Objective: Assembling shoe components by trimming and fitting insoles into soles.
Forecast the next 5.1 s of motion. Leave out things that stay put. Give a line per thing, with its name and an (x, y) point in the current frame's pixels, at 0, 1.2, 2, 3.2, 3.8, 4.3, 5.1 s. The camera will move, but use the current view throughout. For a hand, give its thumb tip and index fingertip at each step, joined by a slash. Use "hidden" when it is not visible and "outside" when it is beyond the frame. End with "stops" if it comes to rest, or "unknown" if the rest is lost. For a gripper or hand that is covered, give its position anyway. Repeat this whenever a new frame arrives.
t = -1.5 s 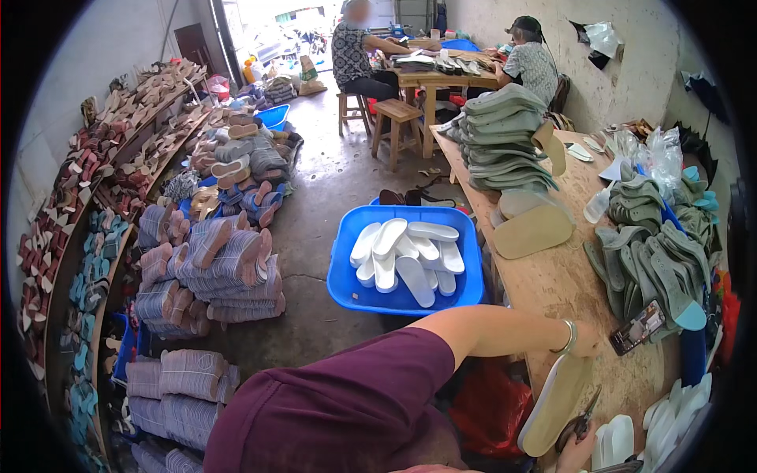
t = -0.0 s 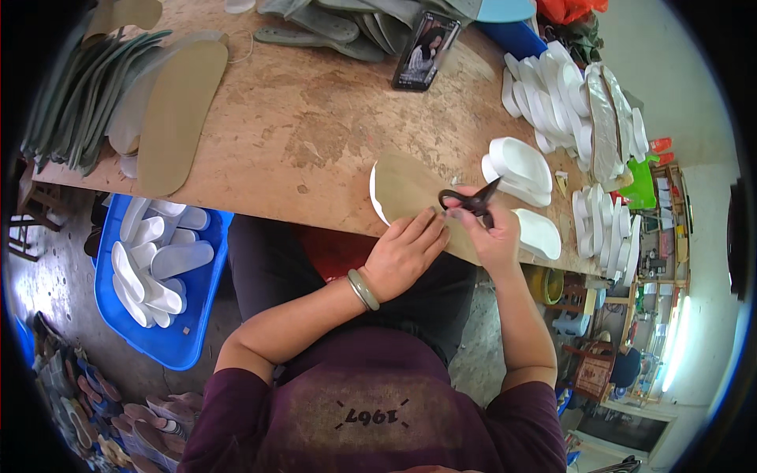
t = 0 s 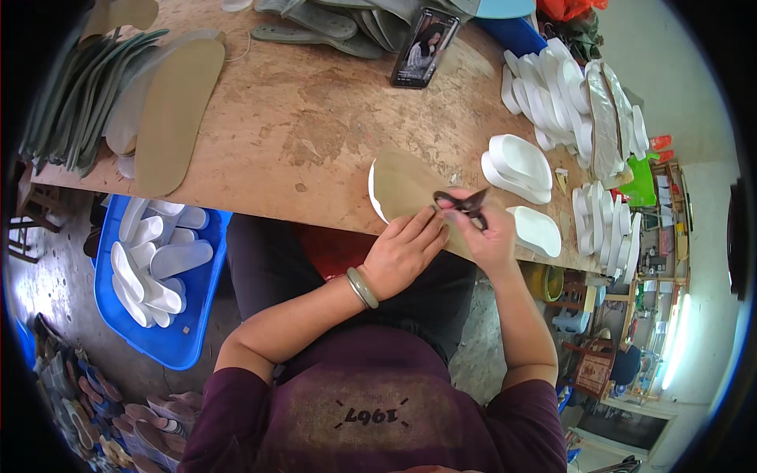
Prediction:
black scissors: (466, 206) (407, 195) (458, 123) (388, 183) (432, 149) (410, 186) (402, 183)
white sole with tan insole: (414, 195) (406, 200) (417, 196) (416, 211) (423, 210) (426, 216) (426, 219)
left hand: (427, 253)/(442, 232) (420, 250)/(444, 228) (423, 246)/(441, 227) (425, 251)/(444, 234) (420, 246)/(434, 215) (415, 239)/(436, 218) (414, 243)/(435, 220)
right hand: (453, 214)/(452, 190) (418, 201)/(399, 183) (436, 131)/(437, 115) (396, 188)/(378, 177) (428, 159)/(424, 129) (403, 176)/(389, 162) (394, 176)/(379, 159)

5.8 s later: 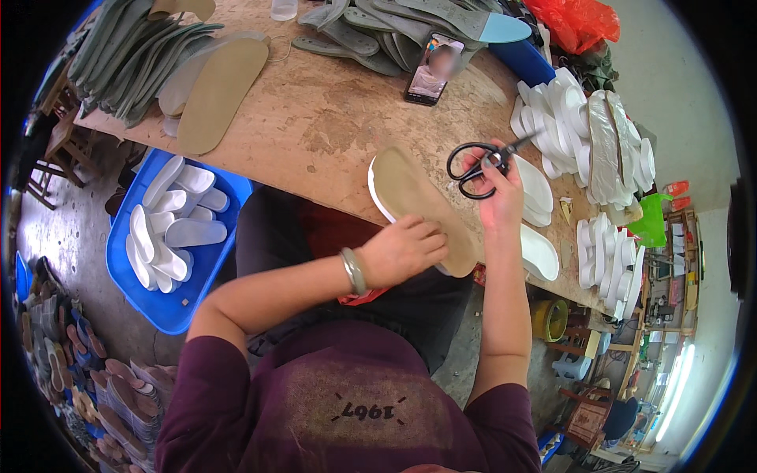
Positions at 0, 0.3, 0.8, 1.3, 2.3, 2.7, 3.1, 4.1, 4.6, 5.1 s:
black scissors: (490, 163) (504, 184) (487, 174) (481, 186) (443, 177) (501, 163) (466, 158) (448, 159) (441, 152) (422, 133)
white sole with tan insole: (421, 210) (382, 196) (344, 161) (375, 182) (373, 188) (381, 180) (383, 176) (399, 189) stops
left hand: (426, 261)/(444, 250) (329, 206)/(347, 204) (374, 239)/(383, 194) (416, 240)/(431, 221) (421, 245)/(431, 227) (419, 238)/(433, 226) (417, 237)/(429, 227) (418, 257)/(426, 248) (409, 242)/(420, 228) (405, 240)/(421, 227)
right hand: (487, 160)/(490, 141) (503, 177)/(505, 159) (476, 169)/(481, 154) (471, 182)/(477, 167) (441, 189)/(443, 172) (491, 158)/(494, 148) (458, 158)/(459, 144) (438, 163)/(435, 149) (431, 162)/(433, 145) (409, 137)/(410, 122)

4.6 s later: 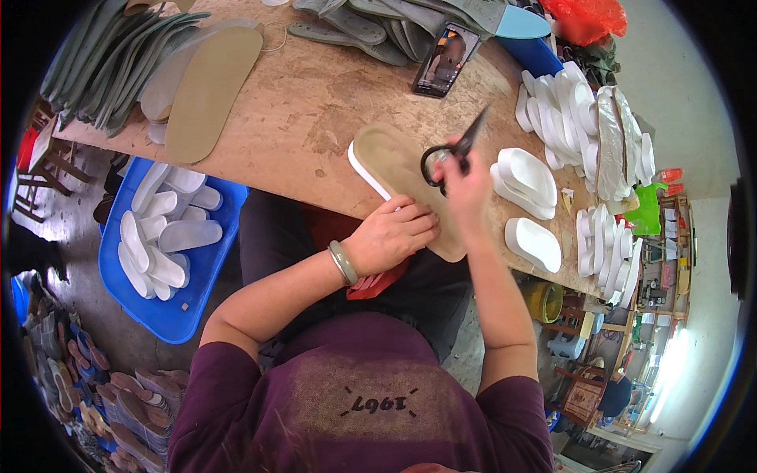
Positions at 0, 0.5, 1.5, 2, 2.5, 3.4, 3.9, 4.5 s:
black scissors: (454, 153) (436, 134) (386, 164) (428, 127) (397, 128) (411, 163) (386, 184) (402, 182)
white sole with tan insole: (408, 189) (404, 190) (403, 193) (404, 188) (398, 190) (400, 207) stops
left hand: (421, 245)/(433, 231) (418, 244)/(433, 230) (405, 237)/(422, 221) (415, 228)/(428, 213) (411, 233)/(423, 217) (440, 256)/(418, 200) (436, 267)/(418, 210) (437, 262)/(419, 204)
right hand: (443, 162)/(445, 144) (422, 138)/(423, 121) (390, 159)/(382, 139) (422, 116)/(420, 109) (390, 141)/(381, 126) (406, 170)/(397, 152) (401, 176)/(379, 152) (410, 164)/(400, 145)

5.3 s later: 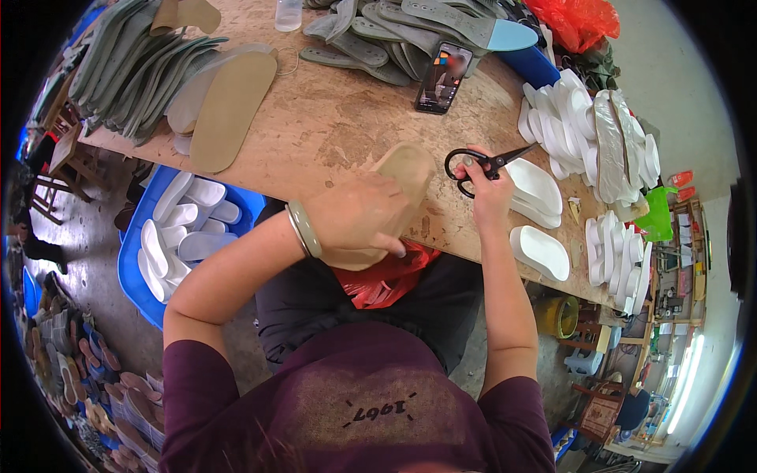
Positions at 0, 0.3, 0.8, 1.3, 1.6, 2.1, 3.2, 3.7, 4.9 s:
black scissors: (485, 166) (449, 164) (423, 165) (484, 168) (449, 156) (464, 186) (442, 201) (440, 187) (465, 168)
white sole with tan insole: (378, 206) (368, 202) (369, 212) (366, 204) (364, 210) (370, 190) stops
left hand: (395, 256)/(400, 201) (406, 274)/(407, 211) (405, 268)/(408, 227) (414, 264)/(420, 204) (430, 259)/(429, 211) (424, 254)/(428, 205) (415, 234)/(426, 207) (415, 230)/(425, 204) (407, 236)/(422, 208)
right hand: (466, 159)/(466, 146) (432, 163)/(427, 150) (416, 166)/(405, 147) (466, 162)/(463, 150) (435, 165)/(433, 153) (455, 179)/(455, 167) (432, 202)/(420, 189) (435, 177)/(430, 169) (451, 163)/(451, 154)

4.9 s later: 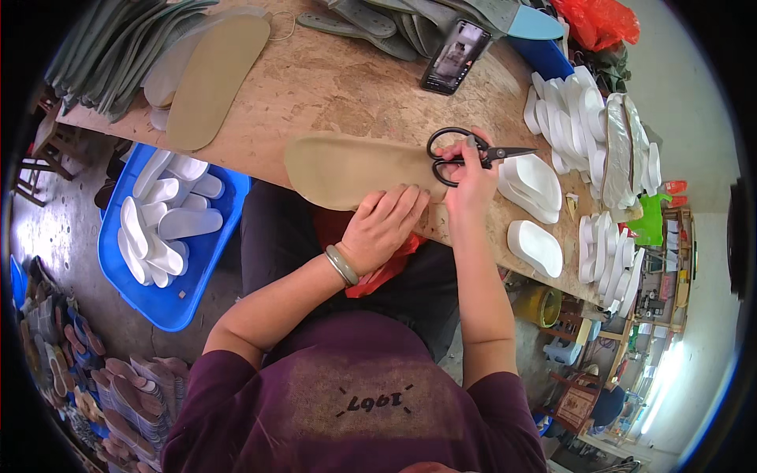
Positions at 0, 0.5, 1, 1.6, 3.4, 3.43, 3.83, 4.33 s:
black scissors: (473, 155) (440, 176) (413, 194) (408, 185) (321, 135) (335, 126) (287, 145) (328, 136)
left hand: (405, 222)/(423, 194) (404, 222)/(420, 195) (402, 223)/(418, 196) (402, 222)/(418, 195) (403, 230)/(419, 201) (404, 229)/(419, 199) (396, 230)/(407, 206) (360, 227)/(354, 184)
right hand: (459, 148)/(459, 138) (427, 173)/(424, 158) (420, 174)/(413, 167) (401, 171)/(396, 160) (355, 147)/(350, 138) (358, 146)/(353, 138) (332, 149)/(331, 139) (332, 139)/(326, 125)

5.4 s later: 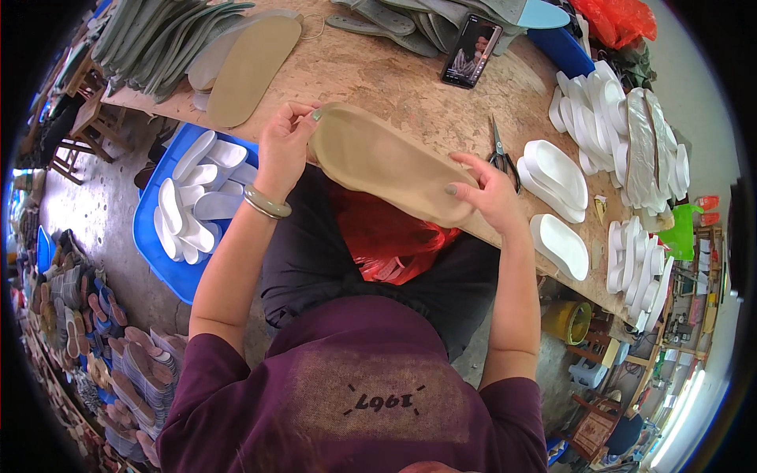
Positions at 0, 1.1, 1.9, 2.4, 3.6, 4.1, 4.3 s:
white sole with tan insole: (392, 164) (441, 218) (489, 290) (398, 233) hidden hidden hidden
flat tan insole: (253, 70) (253, 70) (253, 70) (253, 70) (266, 76) (417, 176) (457, 233)
red plastic bag: (392, 240) (392, 240) (387, 259) (416, 253) (410, 237) (410, 237) hidden
left hand: (316, 111)/(318, 110) (400, 178)/(401, 156) (430, 260)/(421, 246) (398, 207)/(395, 211) (250, 90)/(238, 87) (364, 184)/(371, 116) (396, 220)/(407, 192)
right hand: (452, 183)/(454, 162) (463, 284)/(478, 256) (503, 314)/(511, 300) (421, 226)/(424, 212) (388, 259)/(384, 242) (463, 251)/(442, 211) (506, 219)/(504, 197)

